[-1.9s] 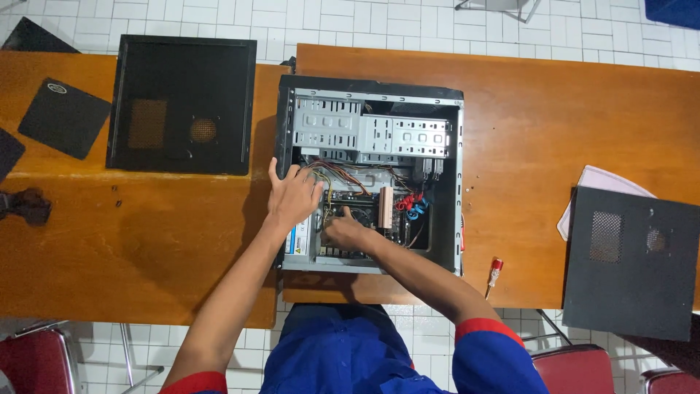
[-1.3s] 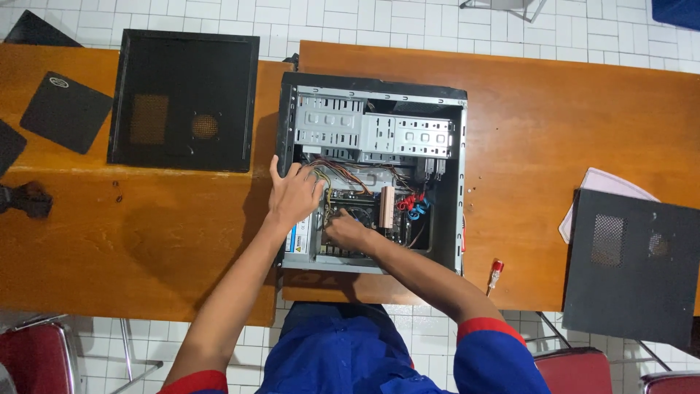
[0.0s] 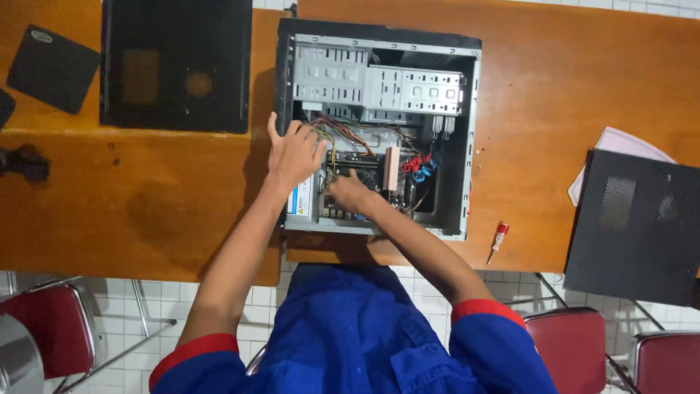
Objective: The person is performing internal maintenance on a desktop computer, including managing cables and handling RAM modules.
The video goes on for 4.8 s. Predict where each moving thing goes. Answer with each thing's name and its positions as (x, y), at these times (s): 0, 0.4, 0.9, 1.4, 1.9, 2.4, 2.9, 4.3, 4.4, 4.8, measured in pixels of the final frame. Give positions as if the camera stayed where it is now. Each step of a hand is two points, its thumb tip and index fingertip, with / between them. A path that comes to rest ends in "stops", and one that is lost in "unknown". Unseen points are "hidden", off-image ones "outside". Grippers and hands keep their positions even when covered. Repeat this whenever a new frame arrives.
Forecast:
left hand: (326, 139)/(315, 139) (341, 154)/(338, 151) (329, 149)/(329, 145) (325, 147)/(327, 147) (326, 146)/(328, 145) (337, 142)/(337, 140) (340, 149)/(338, 149) (345, 152)/(343, 141) (344, 152)/(347, 141) (313, 176)/(312, 164)
right hand: (335, 198)/(333, 201) (431, 197)/(433, 189) (439, 192)/(439, 190) (436, 191)/(433, 193) (436, 190)/(433, 192) (435, 191)/(433, 195) (432, 190)/(430, 194) (438, 195)/(434, 198) (441, 194)/(437, 197) (473, 194)/(467, 191)

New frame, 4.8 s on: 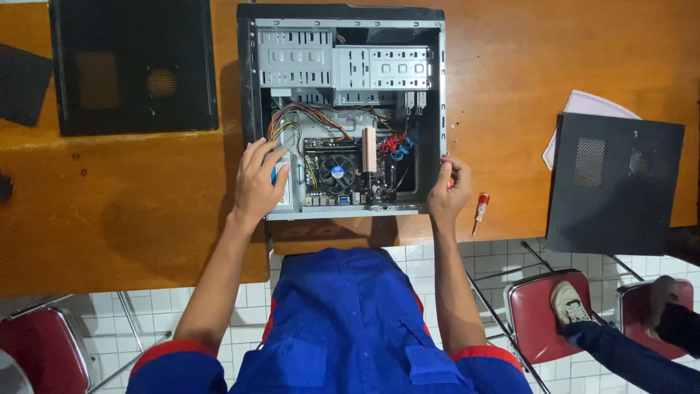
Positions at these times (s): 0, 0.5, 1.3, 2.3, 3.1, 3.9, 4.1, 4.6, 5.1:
left hand: (288, 163)/(285, 151) (346, 178)/(347, 157) (372, 179)/(371, 146) (397, 155)/(401, 138) (275, 132)/(270, 116) (274, 131)/(272, 123) stops
right hand: (448, 163)/(442, 160) (463, 157)/(453, 157) (461, 160)/(452, 158) (454, 159)/(450, 157) (395, 162)/(403, 142) (390, 162)/(396, 166) (395, 162)/(399, 162) (388, 158)/(405, 154) (391, 158)/(397, 154)

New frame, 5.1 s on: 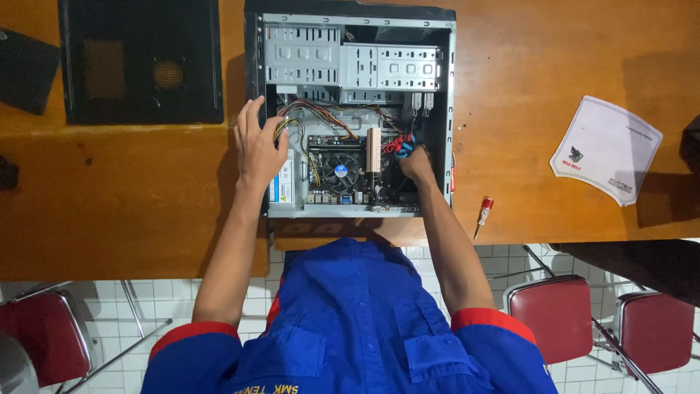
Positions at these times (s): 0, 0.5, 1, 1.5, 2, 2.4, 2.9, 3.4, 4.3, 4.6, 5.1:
left hand: (283, 128)/(282, 123) (284, 130)/(282, 123) (285, 130)/(283, 124) (284, 131)/(283, 125) (285, 131)/(285, 125) (285, 129)/(284, 124) (291, 131)/(293, 124) (405, 148)/(409, 138) (400, 145)/(403, 138) (401, 142)/(403, 137) (404, 141)/(410, 136)
right hand: (398, 157)/(404, 153) (401, 160)/(405, 152) (389, 151)/(410, 149) (388, 149)/(409, 145) (385, 149)/(403, 147) (404, 147)/(421, 140) (400, 166)/(415, 151) (440, 181)/(447, 176) stops

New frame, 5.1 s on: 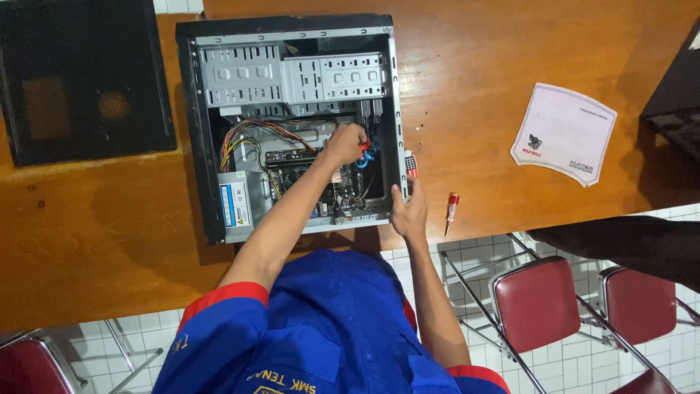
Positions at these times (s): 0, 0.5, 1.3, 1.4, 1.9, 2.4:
left hand: (358, 150)/(363, 144) (362, 146)/(360, 146) (360, 145)/(359, 135) (358, 144)/(356, 134) stops

